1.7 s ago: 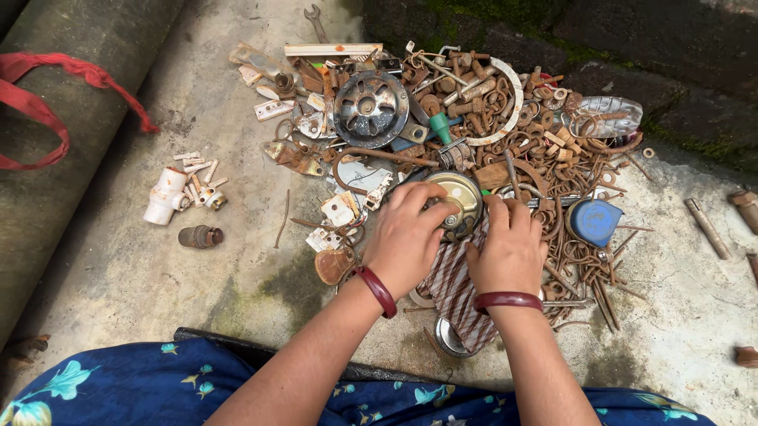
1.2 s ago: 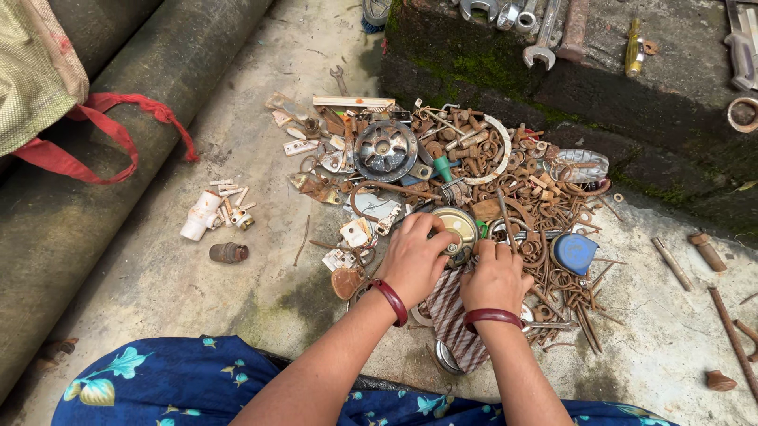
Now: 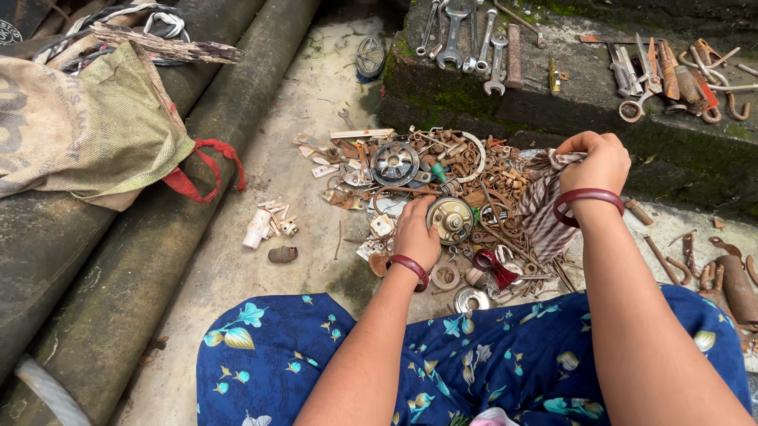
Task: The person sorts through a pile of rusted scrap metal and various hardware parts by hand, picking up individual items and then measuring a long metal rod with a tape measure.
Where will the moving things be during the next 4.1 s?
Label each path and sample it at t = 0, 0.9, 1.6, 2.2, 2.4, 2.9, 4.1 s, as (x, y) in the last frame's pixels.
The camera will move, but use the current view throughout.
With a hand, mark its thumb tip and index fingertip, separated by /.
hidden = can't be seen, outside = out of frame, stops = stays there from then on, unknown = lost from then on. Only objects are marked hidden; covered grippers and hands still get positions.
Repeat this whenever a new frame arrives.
brown and white striped cloth: (545, 207) (530, 237) stops
left hand: (433, 225)/(432, 195) (503, 167)/(512, 148) (512, 155)/(521, 143) (512, 159)/(510, 136) (508, 159)/(509, 139) (533, 146)/(543, 132) (572, 72)/(573, 57)
right hand: (577, 162)/(565, 152) (524, 174)/(530, 148) (523, 177)/(524, 162) (525, 177)/(525, 168) (520, 180)/(522, 176) (545, 152)/(548, 142) (583, 69)/(578, 69)

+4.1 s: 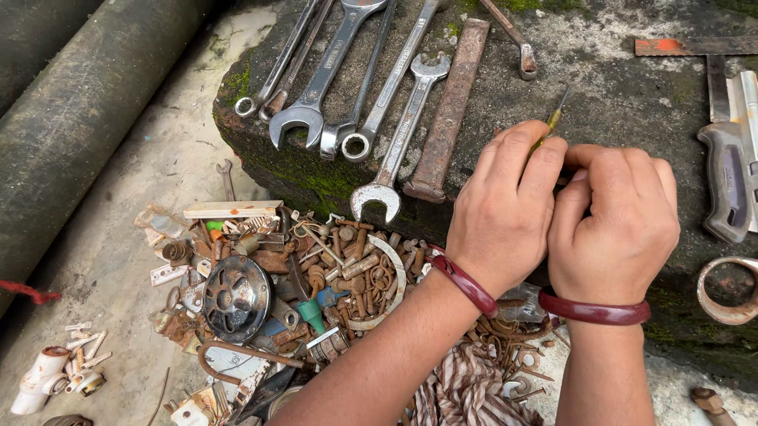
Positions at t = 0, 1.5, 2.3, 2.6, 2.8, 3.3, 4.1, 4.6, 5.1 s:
brown and white striped cloth: (471, 391) (471, 391) (471, 391) (471, 391) (471, 391) (468, 399) (424, 418) (419, 413) outside
left hand: (553, 177)/(557, 144) (558, 372)/(581, 328) (480, 331)/(475, 300) (479, 320)/(483, 291) (477, 318)/(484, 296) (444, 309)/(450, 296) (292, 381)/(286, 364) outside outside/(200, 418)
right hand: (583, 172)/(570, 171) (613, 386)/(667, 367) (487, 344)/(498, 328) (492, 355)/(508, 317) (492, 361)/(502, 324) (470, 366)/(503, 328) (462, 403)/(456, 373) outside/(414, 413) outside

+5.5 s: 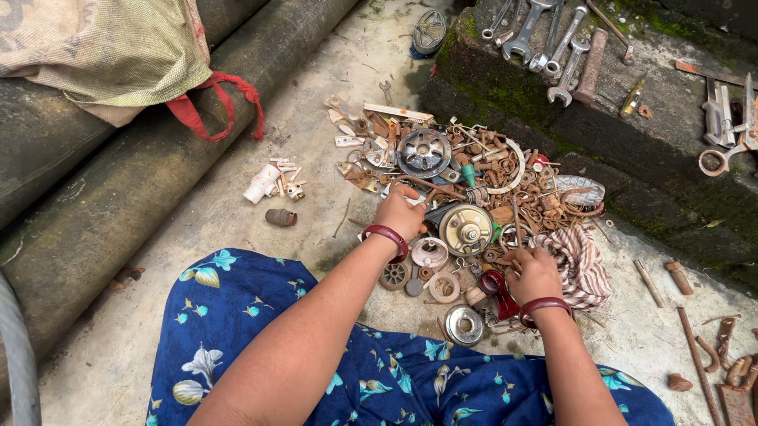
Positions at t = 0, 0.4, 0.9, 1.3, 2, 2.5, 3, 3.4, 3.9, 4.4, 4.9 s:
brass and black horn: (465, 230) (465, 230) (465, 230) (467, 231) (469, 226) (476, 227) (475, 230) (472, 232) (481, 228) (475, 230) (477, 218)
red flared piece with round cap: (499, 292) (497, 293) (509, 253) (532, 240) stops
left hand: (423, 206)/(416, 199) (422, 207)/(417, 199) (422, 211)/(418, 204) (427, 214)/(420, 205) (428, 206)/(422, 194) (422, 207)/(422, 203) (422, 213)/(422, 203) (432, 224)/(433, 212) (448, 216)/(441, 208) (469, 213)/(458, 191) (472, 211)/(455, 183)
right hand: (508, 271)/(509, 257) (499, 287)/(505, 270) (527, 246)/(533, 239) (462, 246)/(486, 215) (453, 245)/(479, 197) (460, 243)/(487, 198) (459, 251)/(488, 202) (459, 253)/(482, 201) (470, 247)/(495, 198) (475, 239)/(493, 212) (506, 209)/(479, 215)

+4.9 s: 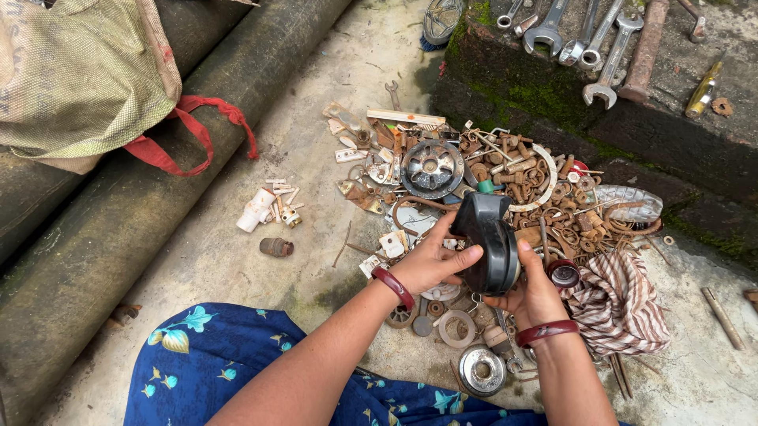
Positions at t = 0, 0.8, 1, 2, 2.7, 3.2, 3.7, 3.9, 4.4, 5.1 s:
brass and black horn: (489, 248) (475, 244) (467, 239) (463, 240) (464, 244) (464, 245) (467, 245) (462, 242) (460, 240) (456, 228)
left hand: (478, 251)/(462, 208) (471, 246)/(447, 202) (454, 224)/(448, 204) (447, 221)/(449, 206) (444, 222)/(466, 210) (447, 224)/(464, 203) (447, 227)/(460, 201) (445, 219)/(461, 207) (447, 217)/(463, 200) (423, 195)/(404, 159)
right hand: (525, 240)/(493, 243) (512, 255)/(508, 227) (522, 251)/(512, 227) (513, 262)/(522, 232) (464, 284)/(498, 235) (467, 285)/(496, 237) (469, 287)/(496, 238) (465, 289)/(498, 233) (461, 292)/(506, 225) (442, 269)/(490, 192)

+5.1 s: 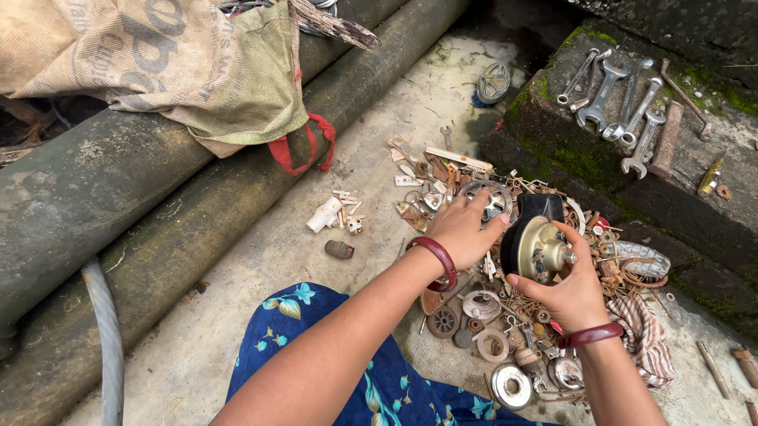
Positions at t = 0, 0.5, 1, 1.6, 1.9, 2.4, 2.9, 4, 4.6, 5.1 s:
brass and black horn: (537, 245) (390, 213) (368, 165) stops
chrome and black disc horn: (487, 201) (487, 201) (487, 201) (487, 201) (482, 197) (487, 201) (518, 198) (392, 135) (398, 126) (398, 126)
red flared piece with round cap: (558, 325) (558, 325) (558, 325) (558, 325) (558, 325) (558, 325) (558, 325) (558, 325) (558, 325) (579, 324)
left hand: (501, 219)/(481, 190) (435, 181)/(422, 146) (419, 164)/(404, 135) (420, 169)/(407, 143) (424, 181)/(416, 159) (428, 191)/(425, 177) (428, 187)/(428, 172) (416, 178)/(395, 155) (436, 200)/(428, 176) (504, 254)/(511, 226)
right hand: (510, 281)/(553, 225) (406, 239)/(413, 199) (386, 184)/(396, 160) (393, 179)/(401, 159) (449, 205)/(473, 172) (467, 223)/(506, 179) (530, 205)/(525, 181) (401, 164)/(387, 114) (470, 233)/(477, 196) (589, 313)/(616, 279)

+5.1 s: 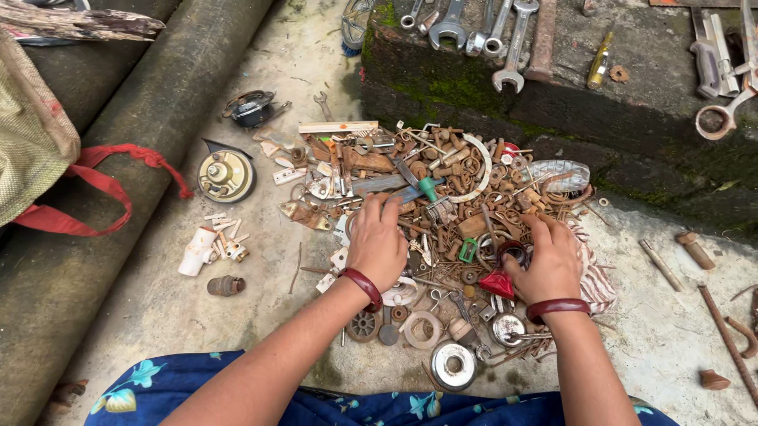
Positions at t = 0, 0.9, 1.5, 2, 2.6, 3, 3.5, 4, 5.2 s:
red flared piece with round cap: (503, 272) (513, 291) stops
left hand: (396, 231)/(395, 196) (522, 206)/(528, 186) (522, 208)/(525, 190) (521, 215)/(522, 194) (527, 210)/(525, 191) (521, 207)/(520, 202) (527, 192)/(518, 186) (541, 195)/(535, 186) (529, 210)/(535, 200)
right hand: (506, 260)/(523, 216) (530, 232)/(538, 216) (526, 240)/(537, 213) (522, 245)/(535, 211) (527, 239)/(539, 210) (533, 245)/(536, 220) (525, 241)/(539, 218) (525, 238)/(541, 207) (533, 233)/(539, 219)

